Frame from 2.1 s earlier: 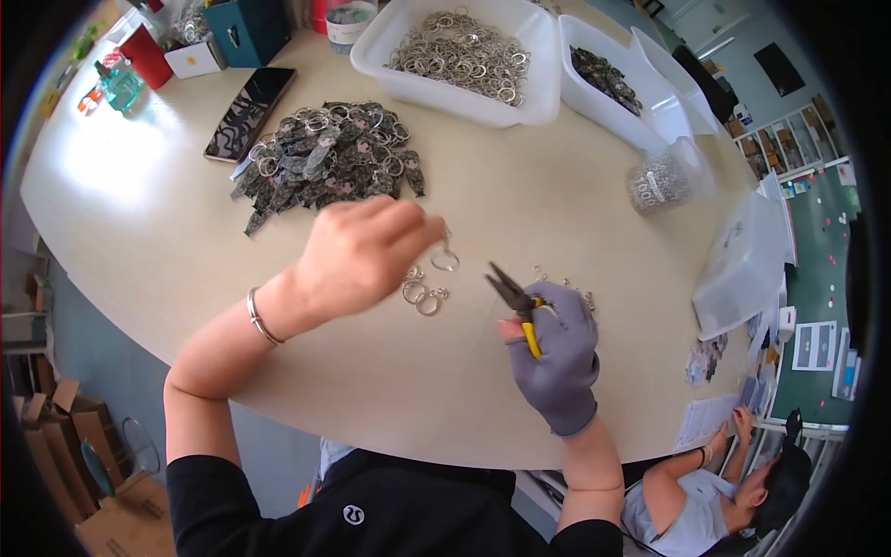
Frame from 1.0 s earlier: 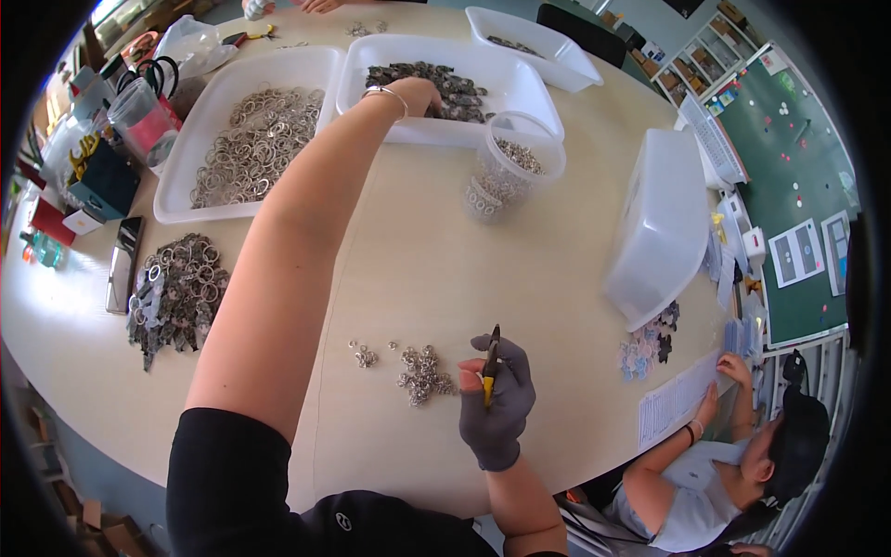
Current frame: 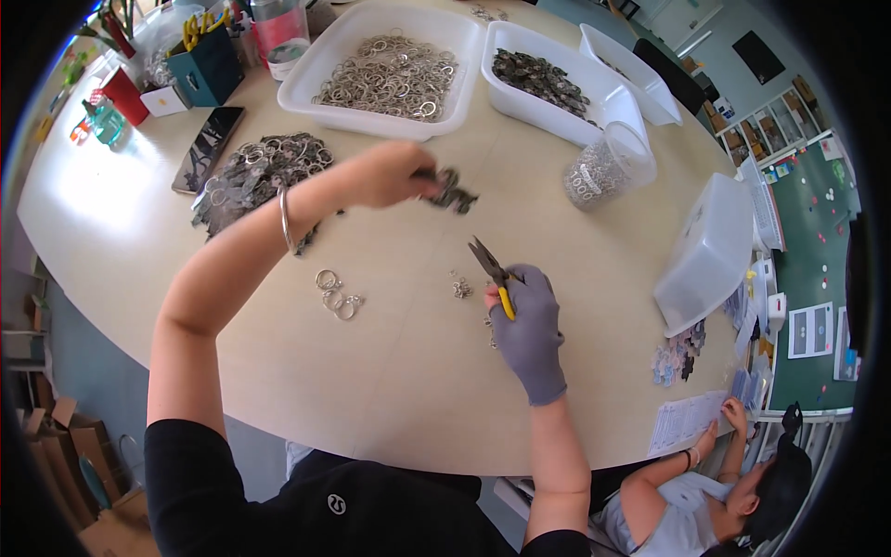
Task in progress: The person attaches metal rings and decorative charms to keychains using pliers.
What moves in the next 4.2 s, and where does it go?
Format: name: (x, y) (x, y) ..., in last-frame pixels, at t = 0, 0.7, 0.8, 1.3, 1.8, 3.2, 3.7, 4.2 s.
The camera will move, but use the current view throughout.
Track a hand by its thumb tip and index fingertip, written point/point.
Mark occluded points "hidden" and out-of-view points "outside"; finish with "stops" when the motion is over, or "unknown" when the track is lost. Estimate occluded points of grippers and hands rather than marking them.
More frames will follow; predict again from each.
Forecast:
yellow-handled pliers: (498, 280) (484, 244) (489, 246) (473, 271) (449, 275) (369, 278) (405, 257) (414, 261)
camouflage soldier charm: (445, 189) (407, 244) (404, 263) (400, 299) (387, 272) (283, 226) (348, 326) (344, 276)
camouflage soldier charm: (450, 195) (413, 232) stops
camouflage soldier charm: (454, 201) (420, 242) stops
camouflage soldier charm: (459, 198) (423, 223) stops
silver key ring with chain: (347, 308) (347, 308) (347, 308) (347, 308) (347, 308) (347, 308) (377, 292) (381, 283)
left hand: (437, 190)/(423, 184) (401, 250)/(404, 247) (406, 269)/(411, 268) (405, 303)/(416, 305) (410, 274)/(402, 289) (299, 234)/(294, 217) (368, 333)/(367, 324) (354, 292)/(359, 290)
right hand: (488, 295)/(493, 294) (464, 264)/(468, 262) (460, 266)/(464, 264) (445, 280)/(446, 274) (423, 276)/(434, 273) (381, 303)/(381, 288) (390, 292)/(398, 294) (389, 297)/(391, 291)

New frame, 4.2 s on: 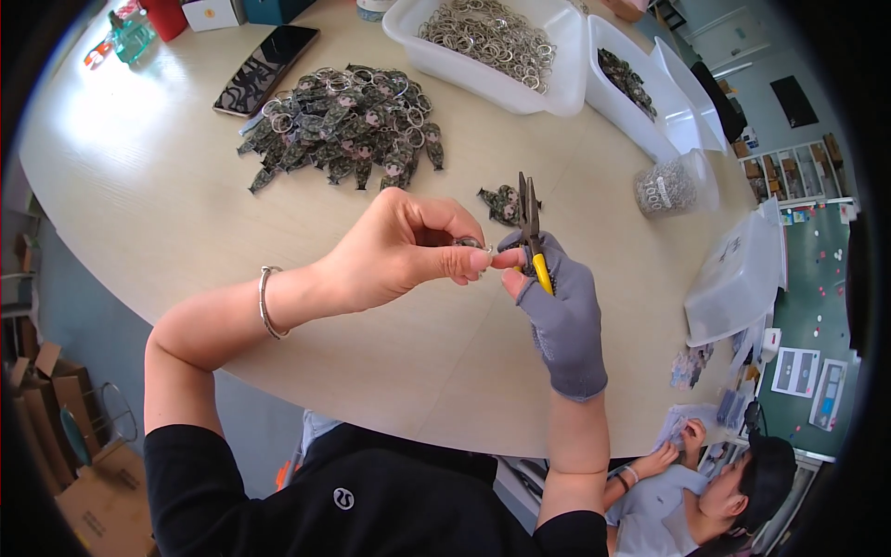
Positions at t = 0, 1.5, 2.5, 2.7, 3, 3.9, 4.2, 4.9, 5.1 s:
yellow-handled pliers: (533, 241) (552, 240) (539, 241) (545, 271) (525, 329) (512, 330) (509, 332) (561, 302) (588, 308)
camouflage soldier charm: (466, 245) (457, 274) (473, 268) (473, 282) (445, 276) (440, 283) (406, 285) (357, 92) hidden
silver key ring with chain: (504, 259) (535, 262) (515, 263) (498, 283) (482, 299) (469, 313) (463, 292) hidden hidden
left hand: (481, 266)/(479, 263) (472, 284)/(481, 272) (450, 285)/(476, 270) (444, 274)/(467, 269) (442, 285)/(469, 277) (442, 277)/(461, 284) (435, 264)/(446, 281) (365, 112)/(380, 86) (443, 166)/(471, 129)
right hand: (502, 274)/(499, 267) (526, 261)/(515, 253) (511, 263)/(494, 257) (511, 295)/(504, 290) (489, 350)/(519, 345) (494, 339)/(523, 332) (490, 348)/(521, 342) (534, 313)/(547, 312) (563, 309)/(567, 313)

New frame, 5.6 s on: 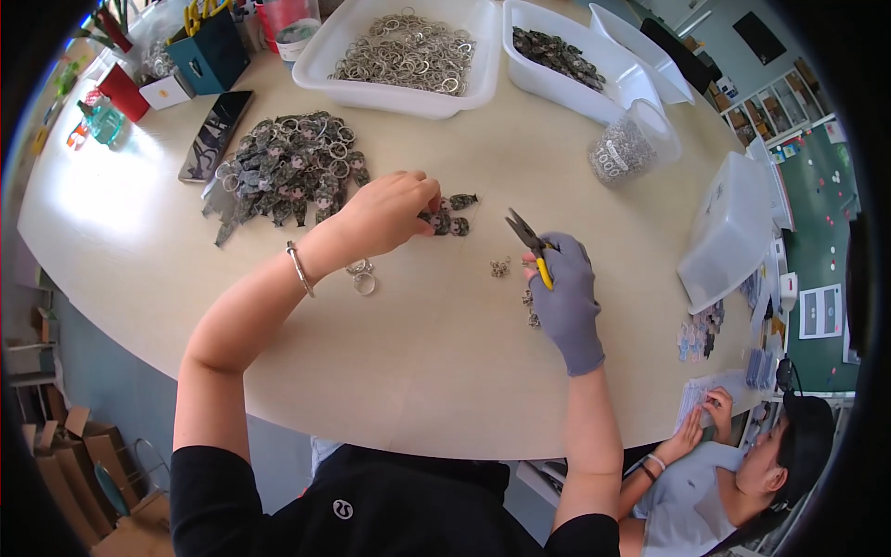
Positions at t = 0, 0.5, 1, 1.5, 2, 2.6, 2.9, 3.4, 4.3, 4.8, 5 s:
yellow-handled pliers: (536, 249) (524, 241) (477, 243) (449, 229) (382, 271) (465, 243) (444, 242) (446, 240) (462, 334) (453, 350) (451, 352)
camouflage soldier charm: (433, 216) (440, 253) (435, 275) (375, 233) (313, 214) (380, 284) (388, 294) (386, 300) (344, 303) (351, 311) (350, 312)
silver key ring with chain: (365, 283) (365, 283) (365, 283) (365, 283) (388, 289) (430, 299) (408, 303) (417, 300) (384, 321) (387, 338) (387, 336)
left hand: (426, 230)/(427, 209) (441, 266)/(447, 259) (445, 294)/(437, 274) (375, 241)/(375, 230) (337, 219)/(332, 206) (387, 290)/(388, 275) (387, 300)/(393, 281) (383, 306)/(392, 286) (379, 311)/(378, 297) (372, 314)/(381, 300) (370, 315)/(382, 304)
right hand: (529, 270)/(531, 264) (502, 266)/(509, 266) (463, 273)/(464, 274) (408, 253)/(420, 253) (380, 289)/(392, 275) (435, 288)/(430, 295) (416, 294)/(415, 301) (420, 293)/(419, 297) (430, 365)/(454, 350) (433, 373)/(468, 365) (432, 375)/(467, 367)

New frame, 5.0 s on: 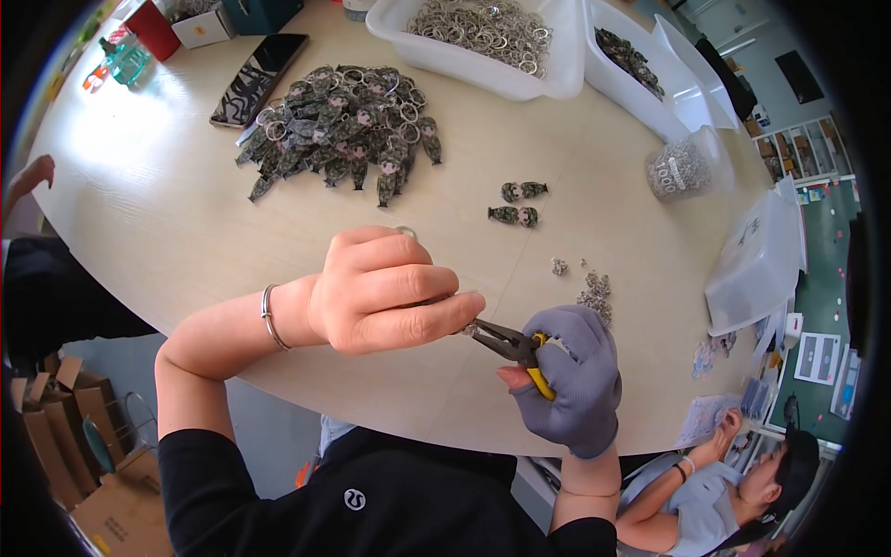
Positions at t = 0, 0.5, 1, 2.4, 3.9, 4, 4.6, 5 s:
yellow-handled pliers: (521, 350) (519, 356) (531, 304) (607, 192) (566, 250) (561, 261) (594, 267) (588, 280)
camouflage soldier charm: (434, 301) (439, 303) (433, 226) hidden hidden hidden hidden hidden
camouflage soldier charm: (514, 216) (514, 216) (514, 216) (498, 235) (510, 273) (507, 276) (530, 286) (526, 279)
silver key ring with chain: (469, 330) (468, 334) (465, 281) hidden hidden hidden hidden hidden
left hand: (447, 303)/(473, 296) (448, 304)/(473, 302) (427, 232)/(449, 220) (484, 243)/(492, 230) (528, 270)/(535, 281) (531, 272)/(538, 284) (535, 307)/(533, 289) (505, 296)/(521, 284)
right hand: (497, 371)/(535, 367) (507, 371)/(533, 366) (510, 327)/(533, 320) (598, 213)/(599, 212) (548, 262)/(560, 256) (552, 268)/(564, 265) (557, 292)/(560, 284) (546, 295)/(558, 287)

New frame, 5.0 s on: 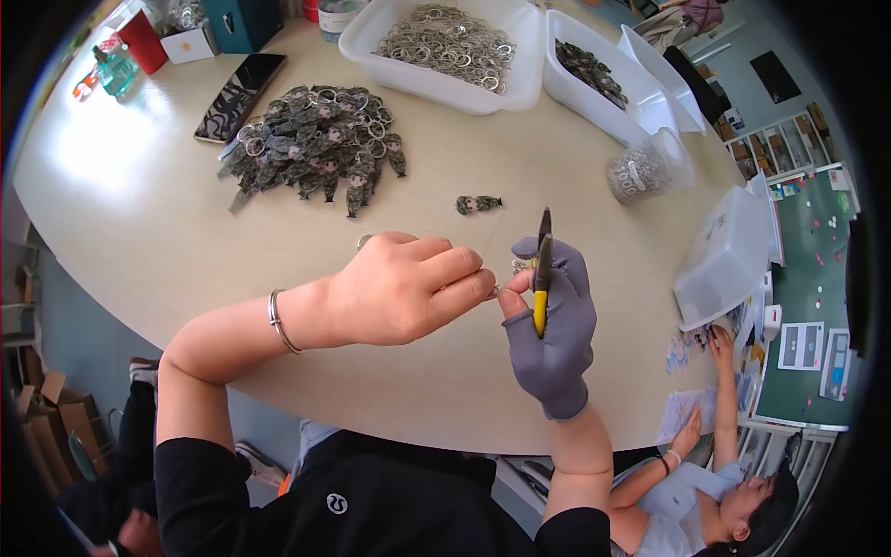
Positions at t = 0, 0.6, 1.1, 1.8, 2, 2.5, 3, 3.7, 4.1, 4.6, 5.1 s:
yellow-handled pliers: (542, 276) (390, 219) (434, 223) (491, 214) (496, 212) (503, 211) (505, 211) (514, 292) (480, 318) (477, 323) (479, 328)
camouflage soldier charm: (480, 276) (330, 172) (371, 204) (434, 273) (437, 275) (438, 277) (439, 276) (423, 278) (406, 276) (397, 274) (397, 275)
silver key ring with chain: (366, 241) (366, 241) (402, 237) (435, 260) (439, 258) (443, 256) (440, 257) (411, 285) (411, 295) (419, 285) hidden
left hand: (464, 295)/(477, 282) (355, 160)/(350, 149) (387, 203)/(383, 191) (426, 278)/(423, 267) (420, 281)/(428, 266) (422, 283)/(428, 268) (422, 282)/(427, 267) (401, 277)/(416, 270) (406, 266)/(405, 275) (398, 273)/(406, 275) (399, 279)/(413, 276)
right hand: (503, 291)/(513, 284) (386, 254)/(393, 234) (417, 233)/(423, 236) (470, 249)/(457, 267) (473, 245)/(461, 264) (481, 245)/(465, 259) (479, 244)/(465, 260) (485, 307)/(495, 308) (459, 344)/(488, 337) stops

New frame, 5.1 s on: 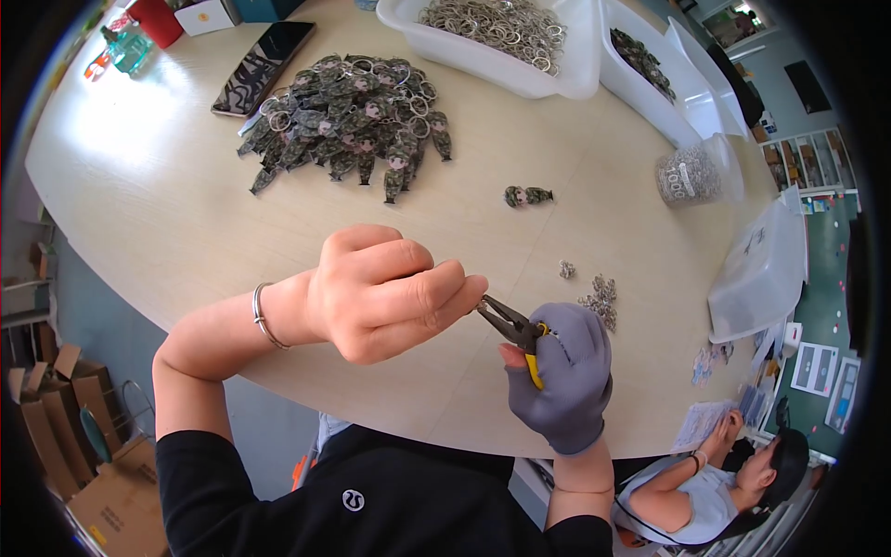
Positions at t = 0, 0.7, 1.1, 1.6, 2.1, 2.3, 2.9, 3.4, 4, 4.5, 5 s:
yellow-handled pliers: (523, 334) (519, 331) (523, 303) (577, 247) (585, 278) (584, 273) (577, 238) (573, 244) (560, 252) (572, 243) (599, 118)
camouflage soldier charm: (443, 276) (414, 278) (442, 213) hidden hidden hidden hidden hidden hidden hidden hidden
camouflage soldier charm: (528, 196) (528, 196) (528, 196) (534, 194) (513, 213) (518, 233) (527, 258) (528, 266) (533, 278) (533, 270) (508, 220)
left hand: (444, 280)/(464, 281) (433, 282)/(461, 278) (429, 223)/(449, 211) (507, 198)/(505, 172) (496, 221)/(505, 206) (511, 237)/(504, 232) (526, 271)/(525, 269) (536, 285)/(518, 274) (527, 295)/(514, 276) (532, 288)/(521, 273) (520, 230)/(517, 225)
right hand: (500, 346)/(528, 344) (501, 341)/(526, 341) (512, 319)/(536, 320) (566, 275)/(579, 266) (579, 299)/(587, 296) (575, 297)/(582, 295) (550, 265)/(554, 266) (551, 273)/(555, 270) (550, 282)/(557, 276) (548, 275)/(550, 277) (567, 138)/(576, 137)

